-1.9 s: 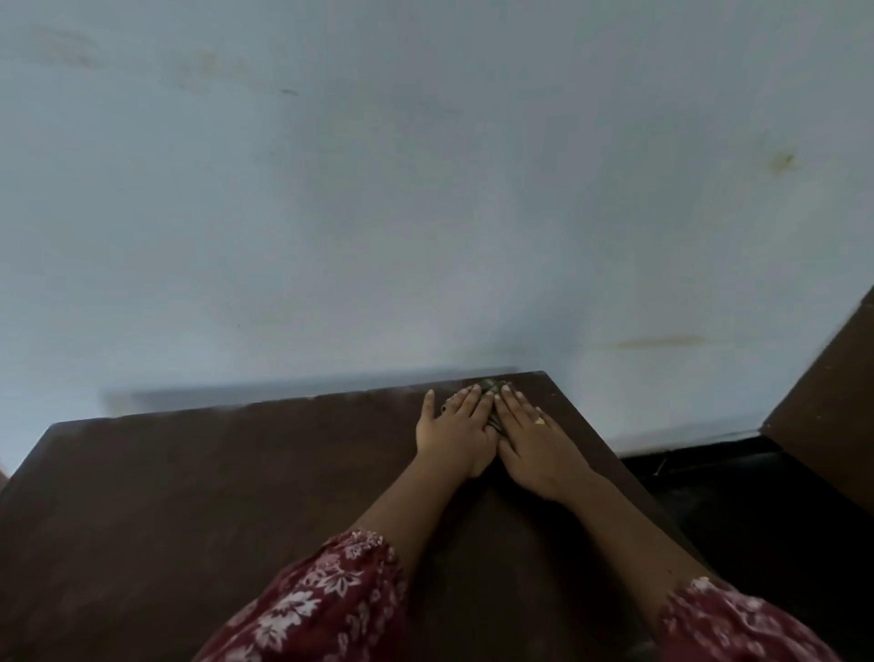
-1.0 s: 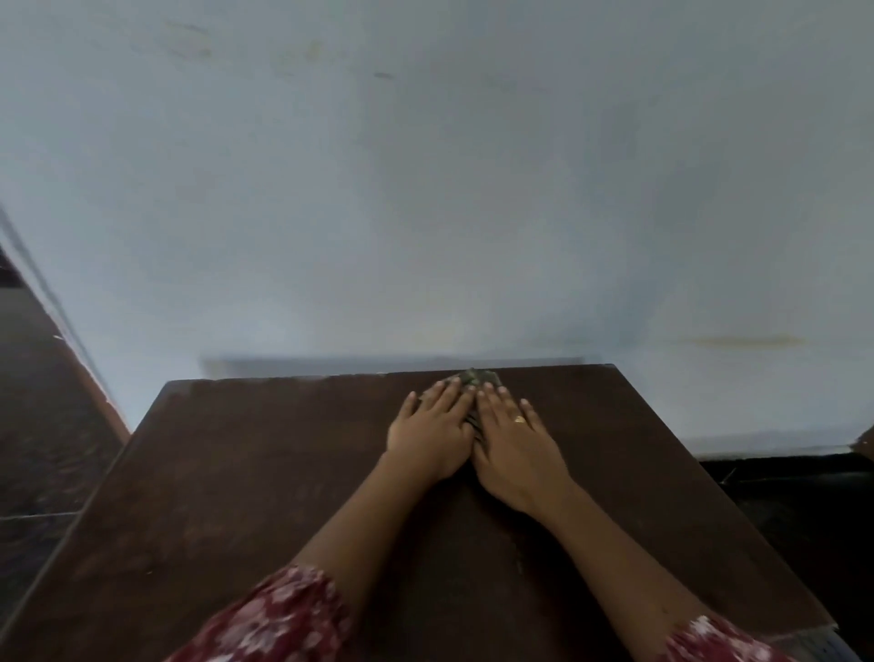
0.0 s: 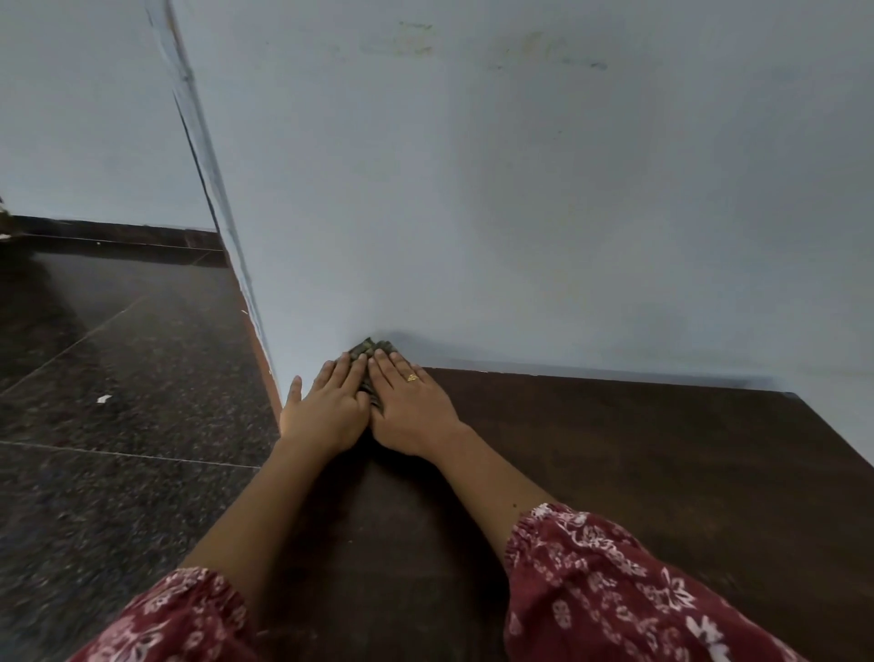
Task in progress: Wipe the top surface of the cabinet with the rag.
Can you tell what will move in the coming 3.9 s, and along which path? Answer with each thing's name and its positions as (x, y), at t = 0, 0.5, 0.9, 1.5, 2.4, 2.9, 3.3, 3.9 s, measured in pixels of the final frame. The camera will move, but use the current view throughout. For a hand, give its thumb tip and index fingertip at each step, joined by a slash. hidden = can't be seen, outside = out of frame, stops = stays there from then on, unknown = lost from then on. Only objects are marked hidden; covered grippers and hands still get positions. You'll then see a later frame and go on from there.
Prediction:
green striped rag: (369, 369) (327, 418) (377, 534) (243, 612) (652, 650) (686, 648) outside outside
left hand: (359, 385)/(358, 347) (315, 448)/(312, 400) (359, 572)/(367, 494) outside/(219, 606) outside/(602, 616) outside/(640, 617) outside/(858, 654) outside/(825, 635)
right hand: (366, 394)/(371, 353) (324, 462)/(325, 407) (366, 635)/(376, 510) outside/(239, 631) outside/(638, 644) outside/(700, 636) outside outside

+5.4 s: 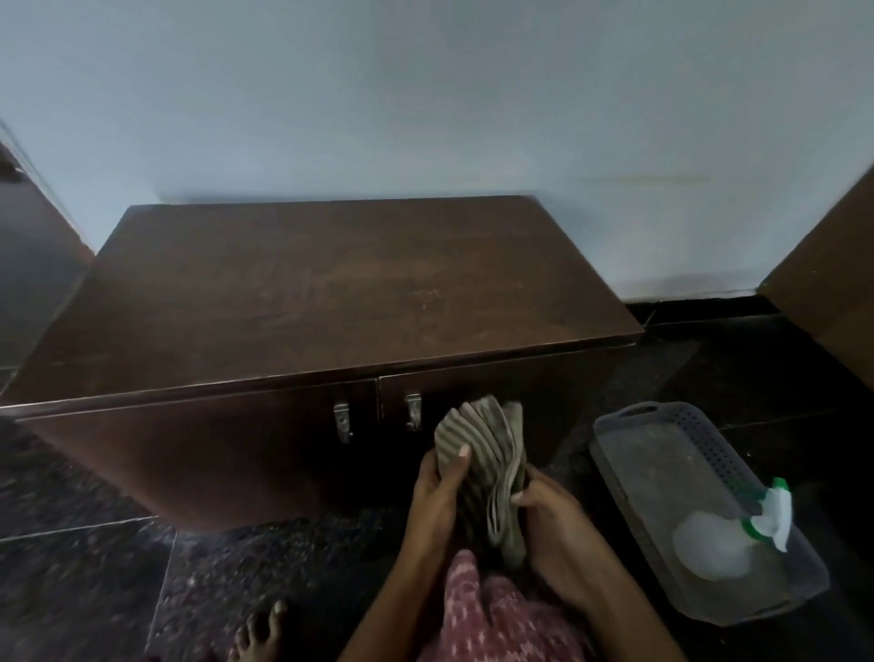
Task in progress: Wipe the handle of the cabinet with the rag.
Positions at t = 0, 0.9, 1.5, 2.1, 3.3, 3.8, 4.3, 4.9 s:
green striped rag: (486, 464) (414, 418) (411, 433) (411, 440) (412, 435) (411, 443) (388, 473) (343, 428)
left hand: (467, 453)/(470, 443) (414, 403)/(408, 412) (406, 430)/(407, 422) (407, 436)/(406, 429) (408, 437)/(405, 425) (410, 431)/(399, 435) (376, 458)/(364, 465) (336, 416)/(322, 426)
right hand: (496, 484)/(467, 456) (419, 409)/(421, 404) (415, 426)/(418, 422) (415, 437)/(414, 428) (416, 427)/(417, 422) (417, 433)/(417, 432) (393, 460)/(399, 447) (348, 411)/(353, 410)

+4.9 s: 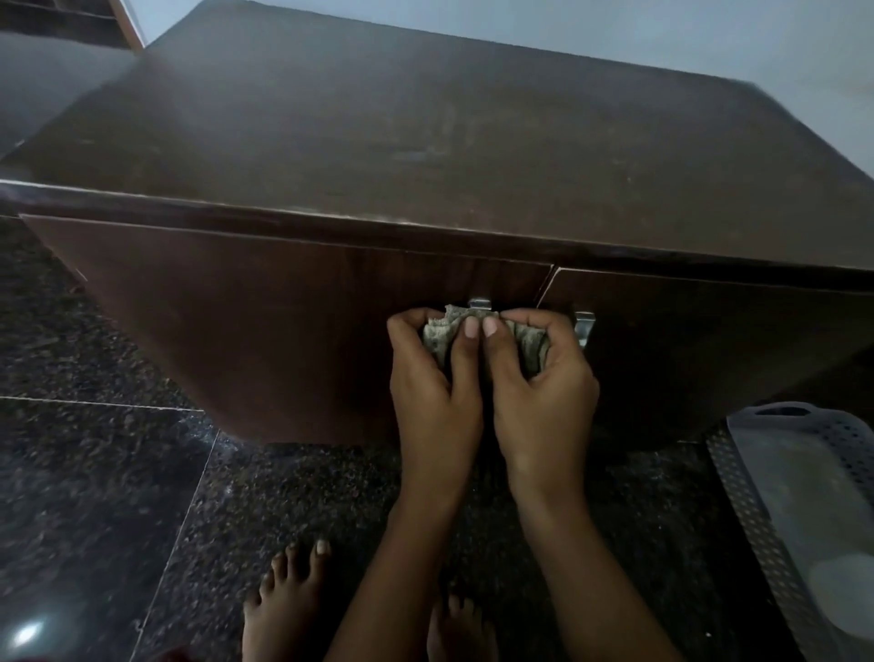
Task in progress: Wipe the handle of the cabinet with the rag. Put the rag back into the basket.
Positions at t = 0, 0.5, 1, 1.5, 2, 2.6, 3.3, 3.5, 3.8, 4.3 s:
green striped rag: (482, 337) (471, 369) (465, 381) (477, 339) (466, 378) (472, 363) (469, 373) (464, 390) (489, 431) (719, 506)
left hand: (472, 318)/(458, 326) (461, 357)/(452, 356) (456, 368)/(450, 362) (468, 320)/(459, 327) (457, 368)/(448, 364) (462, 350)/(456, 349) (455, 355)/(448, 356) (453, 365)/(439, 364) (465, 372)/(447, 370) (709, 472)/(675, 430)
right hand: (492, 315)/(501, 314) (477, 357)/(479, 350) (475, 362)/(475, 356) (486, 316)/(487, 317) (474, 360)/(474, 358) (479, 346)/(479, 342) (479, 354)/(481, 352) (476, 366)/(476, 360) (508, 384)/(505, 378) (784, 494)/(734, 478)

